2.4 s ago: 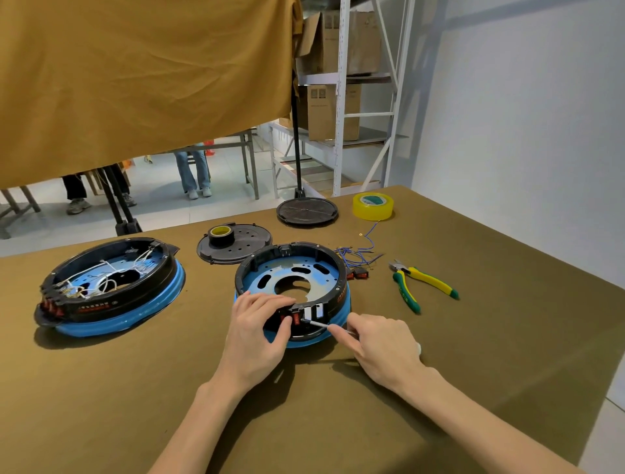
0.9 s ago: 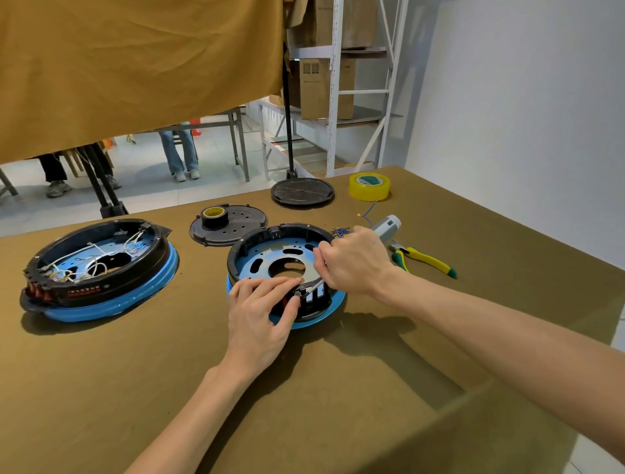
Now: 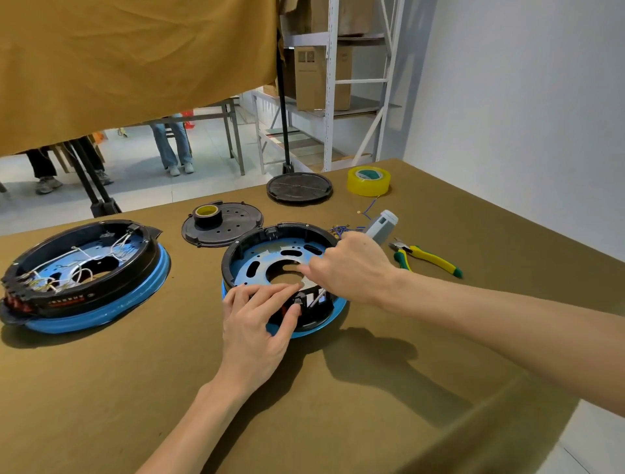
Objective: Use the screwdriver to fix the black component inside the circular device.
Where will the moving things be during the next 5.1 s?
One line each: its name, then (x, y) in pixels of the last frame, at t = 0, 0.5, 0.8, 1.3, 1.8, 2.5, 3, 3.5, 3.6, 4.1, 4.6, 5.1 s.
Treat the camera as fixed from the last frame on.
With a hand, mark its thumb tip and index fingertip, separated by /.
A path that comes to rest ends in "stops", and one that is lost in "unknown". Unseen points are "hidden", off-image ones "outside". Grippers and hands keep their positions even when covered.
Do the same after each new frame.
gray-handled screwdriver: (350, 256) (344, 252) (345, 255) (346, 263) (347, 262) (333, 261) (340, 269) (385, 310) (395, 321) stops
red and black rocker switch: (297, 311) (297, 311) (297, 311) (297, 311) (297, 311) (297, 311) (297, 311) (297, 311) (297, 311) (304, 309) (362, 266) (355, 263)
left hand: (295, 302)/(296, 281) (294, 301)/(296, 280) (295, 301)/(296, 280) (295, 302)/(296, 280) (295, 301)/(296, 279) (293, 302)/(292, 283) (293, 301)/(294, 284) (291, 302)/(294, 284) (284, 302)/(294, 283) (276, 306)/(291, 285) stops
right hand: (310, 262)/(333, 270) (306, 254)/(324, 262) (328, 254)/(332, 259) (310, 253)/(337, 269) (312, 259)/(340, 268) (288, 278)/(331, 277) (302, 267)/(324, 275) (352, 293)/(349, 282) (343, 291)/(340, 286) (293, 310)/(310, 320) (361, 266)/(367, 263) (364, 262)/(354, 257)

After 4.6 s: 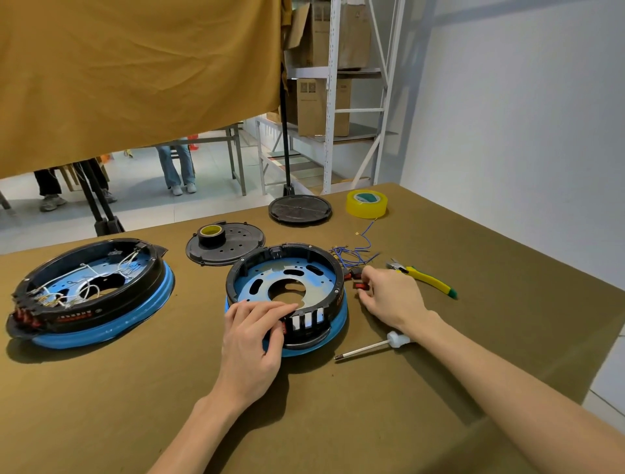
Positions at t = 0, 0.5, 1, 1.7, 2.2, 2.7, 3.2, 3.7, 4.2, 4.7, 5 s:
gray-handled screwdriver: (393, 341) (393, 341) (393, 343) (324, 327) (314, 316) (326, 316) (323, 305) (326, 314) (321, 304) (330, 299) (328, 298)
left hand: (279, 321)/(294, 302) (280, 323)/(293, 304) (280, 324)/(291, 305) (276, 329)/(282, 305) (278, 327)/(283, 306) (282, 328)/(284, 308) stops
right hand: (359, 286)/(365, 283) (362, 282)/(352, 277) (360, 334)/(381, 341) (312, 291)/(337, 310) (314, 281)/(341, 299) (332, 288)/(343, 299) (306, 280)/(336, 286) (319, 311)/(332, 298) (309, 316)/(322, 291) (313, 313)/(329, 298) (311, 314)/(335, 303)

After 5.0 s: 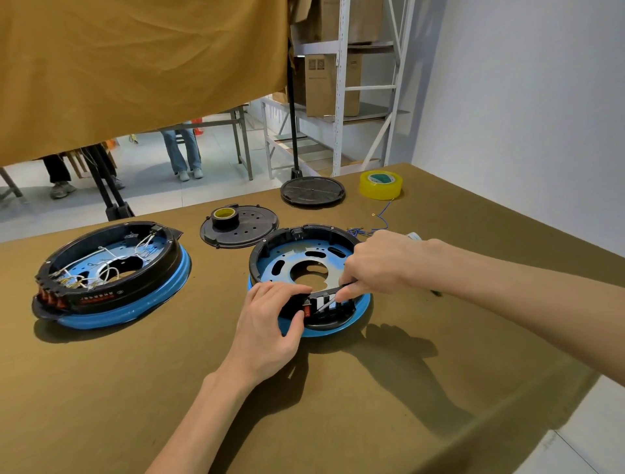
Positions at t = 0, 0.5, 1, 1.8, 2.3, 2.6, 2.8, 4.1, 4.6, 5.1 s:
gray-handled screwdriver: (365, 274) (372, 276) (374, 275) (366, 273) (362, 278) (359, 277) (360, 276) (363, 270) (366, 273) (399, 298)
left hand: (301, 311)/(309, 289) (291, 315)/(308, 289) (292, 316)/(307, 292) (305, 316)/(310, 288) (305, 316)/(310, 288) (304, 315)/(309, 287) (304, 315)/(309, 286) (317, 313)/(315, 283) stops
right hand: (333, 295)/(356, 283) (335, 291)/(368, 275) (331, 291)/(368, 272) (337, 292)/(354, 275) (336, 292)/(353, 274) (334, 292)/(353, 271) (335, 294)/(353, 271) (340, 289)/(351, 268) (337, 285)/(352, 268) (370, 296)/(374, 262)

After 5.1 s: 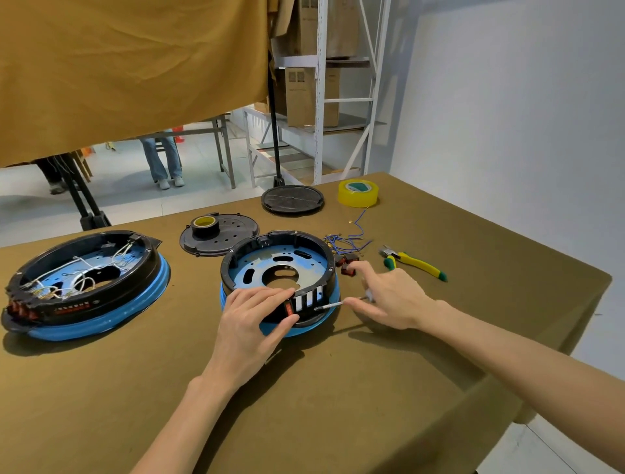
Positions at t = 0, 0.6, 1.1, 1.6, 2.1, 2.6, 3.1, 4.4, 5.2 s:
gray-handled screwdriver: (367, 298) (391, 301) (384, 298) stops
black and blue circular device without wiring: (279, 282) (280, 282) (278, 283) (278, 285) (278, 284) (279, 282) (280, 283) (290, 322) (279, 310)
red and black rocker switch: (289, 308) (289, 308) (289, 308) (288, 306) (358, 261) (361, 266) stops
left hand: (294, 316)/(289, 285) (300, 318)/(289, 287) (298, 318)/(289, 288) (294, 323)/(287, 291) (288, 309)/(287, 289) (289, 310)/(289, 290) (286, 315)/(290, 290) (250, 328)/(262, 329) (291, 338)/(287, 312)
right hand: (344, 298)/(349, 267) (365, 277)/(375, 279) (329, 266)/(336, 276) (280, 305)/(298, 317) (352, 264)/(363, 262) (367, 269)/(361, 264) (371, 284)/(372, 284) (309, 258)/(307, 237) (289, 300)/(308, 328)

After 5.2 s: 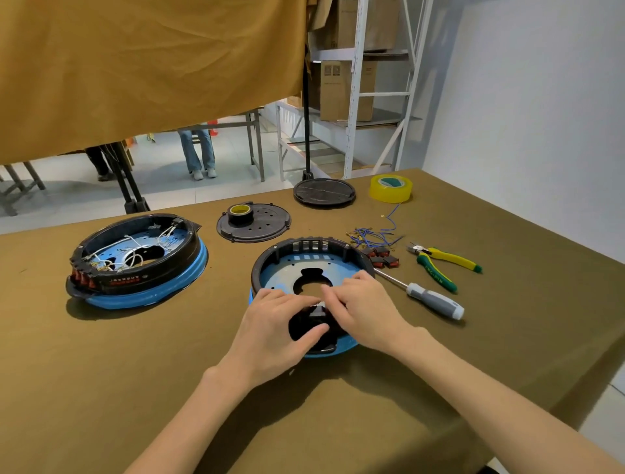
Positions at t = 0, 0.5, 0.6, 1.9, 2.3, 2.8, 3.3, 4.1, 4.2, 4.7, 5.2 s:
gray-handled screwdriver: (415, 290) (415, 290) (415, 290) (415, 290) (415, 290) (415, 290) (415, 290) (402, 313) (401, 314) (396, 319) (390, 320)
black and blue circular device without wiring: (312, 295) (310, 287) (310, 287) (312, 284) (313, 284) (312, 282) (313, 281) (314, 276) stops
small black plastic component: (318, 311) (318, 311) (318, 311) (336, 294) (335, 293) (334, 291) (336, 288) (345, 285) stops
left hand: (324, 323)/(320, 298) (327, 303)/(327, 289) (327, 303)/(326, 290) (323, 299)/(325, 280) (323, 298)/(323, 283) (322, 297)/(323, 281) (324, 293)/(325, 278) (331, 285)/(334, 268) (332, 281)/(335, 265) (333, 280)/(337, 263) (334, 281)/(335, 268)
right hand: (322, 287)/(340, 315) (334, 271)/(353, 299) (334, 272)/(353, 299) (331, 296)/(339, 303) (332, 296)/(339, 302) (333, 294)/(339, 301) (332, 295)/(338, 297) (379, 296)/(390, 313) (377, 300)/(386, 318) (367, 301)/(377, 321) (344, 294)/(355, 314)

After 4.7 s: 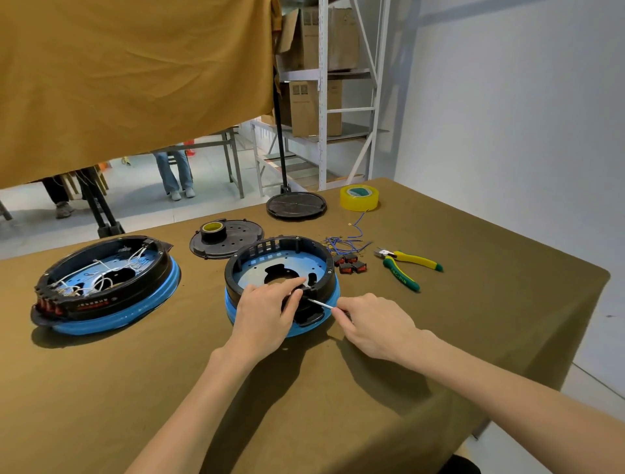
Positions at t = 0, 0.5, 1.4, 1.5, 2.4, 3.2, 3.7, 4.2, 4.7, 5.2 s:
gray-handled screwdriver: (359, 320) (354, 321) (349, 326) (348, 327) (347, 324) (351, 316) (386, 300) (387, 308) (388, 317) (388, 326)
small black plastic component: (306, 294) (306, 294) (306, 294) (306, 294) (306, 294) (306, 294) (306, 294) (302, 282) (286, 285) (300, 272)
left hand: (299, 287)/(303, 271) (299, 289)/(301, 276) (300, 290)/(299, 277) (299, 290)/(299, 276) (298, 289)/(298, 277) (291, 280)/(290, 267) (296, 285)/(294, 271) (293, 287)/(291, 270) (288, 302)/(281, 269) (283, 301)/(279, 286)
right hand: (332, 305)/(343, 323) (310, 300)/(322, 318) (311, 301)/(322, 303) (312, 301)/(323, 303) (311, 300)/(321, 301) (334, 305)/(343, 301) (375, 288)/(384, 298) (304, 287)/(302, 280) (296, 281)/(293, 283) (312, 274)/(309, 276)

